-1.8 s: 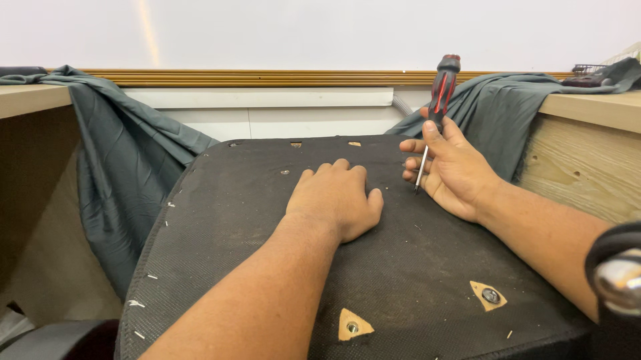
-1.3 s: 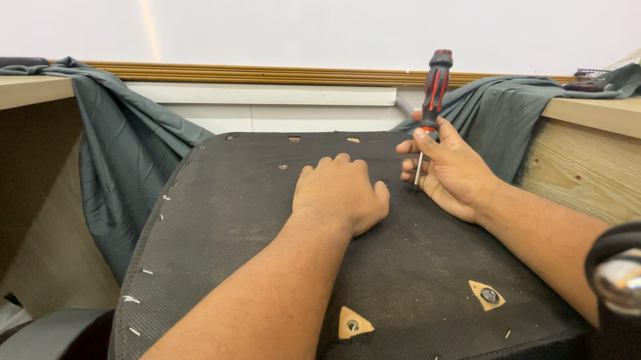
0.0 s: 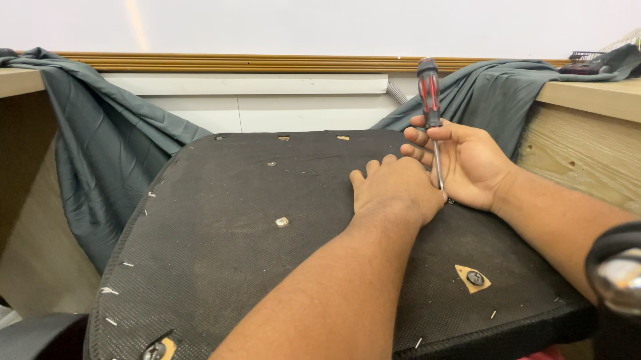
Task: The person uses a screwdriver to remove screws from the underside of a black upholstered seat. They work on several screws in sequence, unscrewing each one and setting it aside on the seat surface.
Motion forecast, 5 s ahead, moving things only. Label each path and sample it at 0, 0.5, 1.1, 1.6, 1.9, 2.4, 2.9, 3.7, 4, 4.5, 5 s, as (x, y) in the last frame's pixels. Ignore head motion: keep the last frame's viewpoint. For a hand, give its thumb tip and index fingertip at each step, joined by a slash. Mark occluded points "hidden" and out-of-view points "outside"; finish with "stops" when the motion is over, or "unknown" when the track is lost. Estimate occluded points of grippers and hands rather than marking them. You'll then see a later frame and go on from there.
red and black screwdriver: (433, 117) (440, 116) (447, 118) (446, 116) (449, 118) (467, 116) (465, 121) (466, 117) (458, 119) (462, 121) (453, 117)
left hand: (442, 191)/(419, 180) (441, 197)/(429, 185) (447, 200)/(425, 162) (452, 201)/(432, 181) (448, 203)/(436, 195) (458, 201)/(439, 193) (460, 207)/(449, 205) (447, 207)/(441, 202) (448, 204)/(435, 186) (449, 204)/(435, 196) (446, 202)/(434, 188)
right hand: (433, 131)/(416, 124) (446, 132)/(424, 125) (461, 94)/(432, 129) (460, 88)/(434, 129) (467, 91)/(437, 134) (497, 86)/(453, 130) (496, 84)/(452, 121) (495, 82)/(460, 125) (496, 82)/(449, 126) (510, 80)/(452, 133) (459, 92)/(442, 122)

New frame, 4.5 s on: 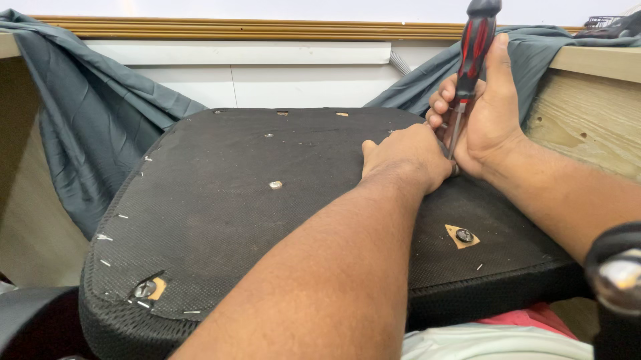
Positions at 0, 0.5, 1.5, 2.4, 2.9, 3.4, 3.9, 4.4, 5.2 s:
red and black screwdriver: (466, 84) (457, 80) (458, 74) (461, 74) (452, 77) stops
right hand: (519, 38)/(455, 97) (464, 52)/(446, 86) (447, 68)/(441, 96) (443, 78)/(444, 102) (438, 83)/(434, 110) (440, 85)/(434, 115) (442, 81)/(417, 109) (437, 82)/(417, 115) (439, 82)/(418, 116)

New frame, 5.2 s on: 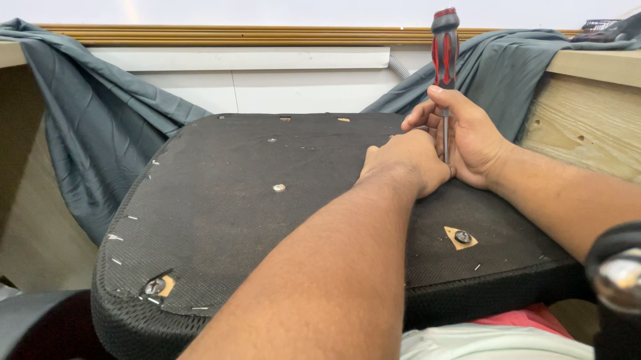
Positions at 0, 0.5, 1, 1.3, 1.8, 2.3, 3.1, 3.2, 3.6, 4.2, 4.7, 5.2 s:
left hand: (451, 172)/(438, 163) (440, 171)/(438, 160) (438, 170)/(431, 161) (443, 173)/(432, 162) (436, 173)/(440, 160) (436, 170)/(436, 153) (445, 172)/(433, 159) (445, 172)/(433, 159) (449, 173)/(434, 159) (442, 166)/(434, 161) (440, 166)/(433, 160) (451, 168)/(441, 167)
right hand: (434, 86)/(414, 120) (436, 85)/(416, 120) (436, 87)/(417, 121) (434, 90)/(416, 109) (433, 89)/(415, 109) (435, 88)/(416, 110) (438, 87)/(418, 107) stops

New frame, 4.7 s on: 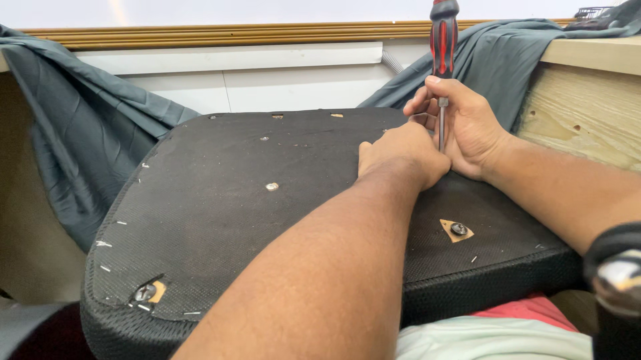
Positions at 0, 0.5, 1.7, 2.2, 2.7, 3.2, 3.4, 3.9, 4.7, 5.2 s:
red and black screwdriver: (443, 73) (440, 75) (442, 75) (449, 73) (455, 78) (441, 74) (438, 75) (440, 77) (436, 78) (430, 79)
left hand: (436, 160)/(429, 154) (448, 161)/(437, 161) (436, 160)/(433, 154) (443, 158)/(431, 144) (447, 156)/(437, 143) (448, 152)/(442, 143) (449, 154)/(442, 142) (442, 153)/(447, 141) (442, 155)/(443, 144) (440, 162)/(439, 153)

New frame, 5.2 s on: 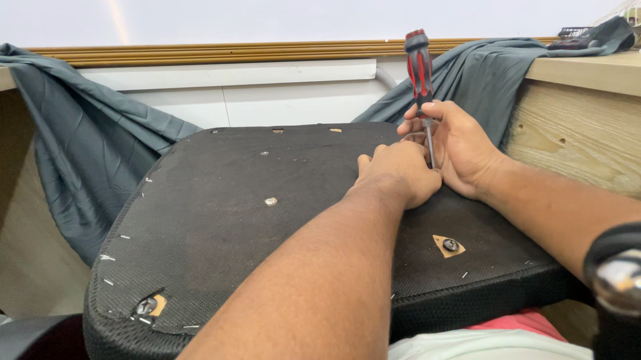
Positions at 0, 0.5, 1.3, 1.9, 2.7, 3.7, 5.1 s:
red and black screwdriver: (424, 98) (430, 97) (437, 102) (436, 96) (436, 100) stops
left hand: (435, 178)/(434, 168) (443, 179)/(433, 170) (435, 162)/(437, 165) (442, 171)/(432, 162) (443, 173)/(433, 167) (443, 171)/(434, 159) (438, 177)/(427, 167)
right hand: (427, 103)/(409, 116) (430, 101)/(416, 117) (448, 90)/(423, 111) (436, 89)/(423, 112) (415, 109)/(416, 125) (410, 110)/(413, 126) (415, 111)/(420, 125)

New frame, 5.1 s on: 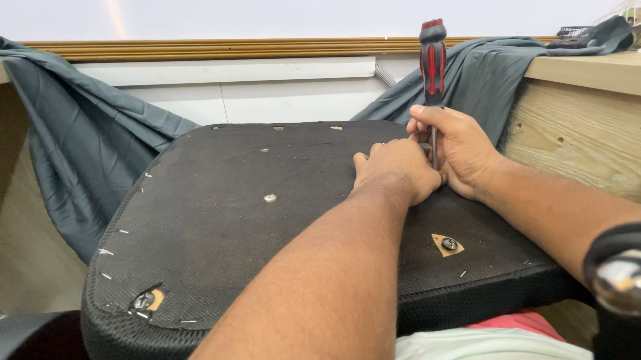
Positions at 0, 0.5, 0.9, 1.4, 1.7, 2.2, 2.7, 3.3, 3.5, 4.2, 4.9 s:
red and black screwdriver: (434, 98) (436, 98) (436, 96) (437, 97) (475, 112) (448, 107) (371, 110) (345, 111) (339, 105) (322, 103) (327, 101)
left hand: (439, 176)/(428, 166) (442, 176)/(434, 170) (436, 173)/(434, 175) (436, 170)/(429, 170) (380, 169)/(379, 159) (375, 173)/(363, 163) (325, 162)/(326, 171) (320, 182)/(314, 182) (324, 189)/(310, 189) (321, 193)/(304, 189) (316, 178)/(313, 176)
right hand: (418, 109)/(422, 124) (420, 106)/(426, 122) (421, 104)/(424, 124) (420, 106)/(427, 126) (427, 108)/(438, 132) (402, 107)/(423, 139) (338, 126)/(348, 135) (323, 139)/(318, 117) (321, 137)/(313, 106) (313, 140)/(306, 134) (311, 153)/(300, 156)

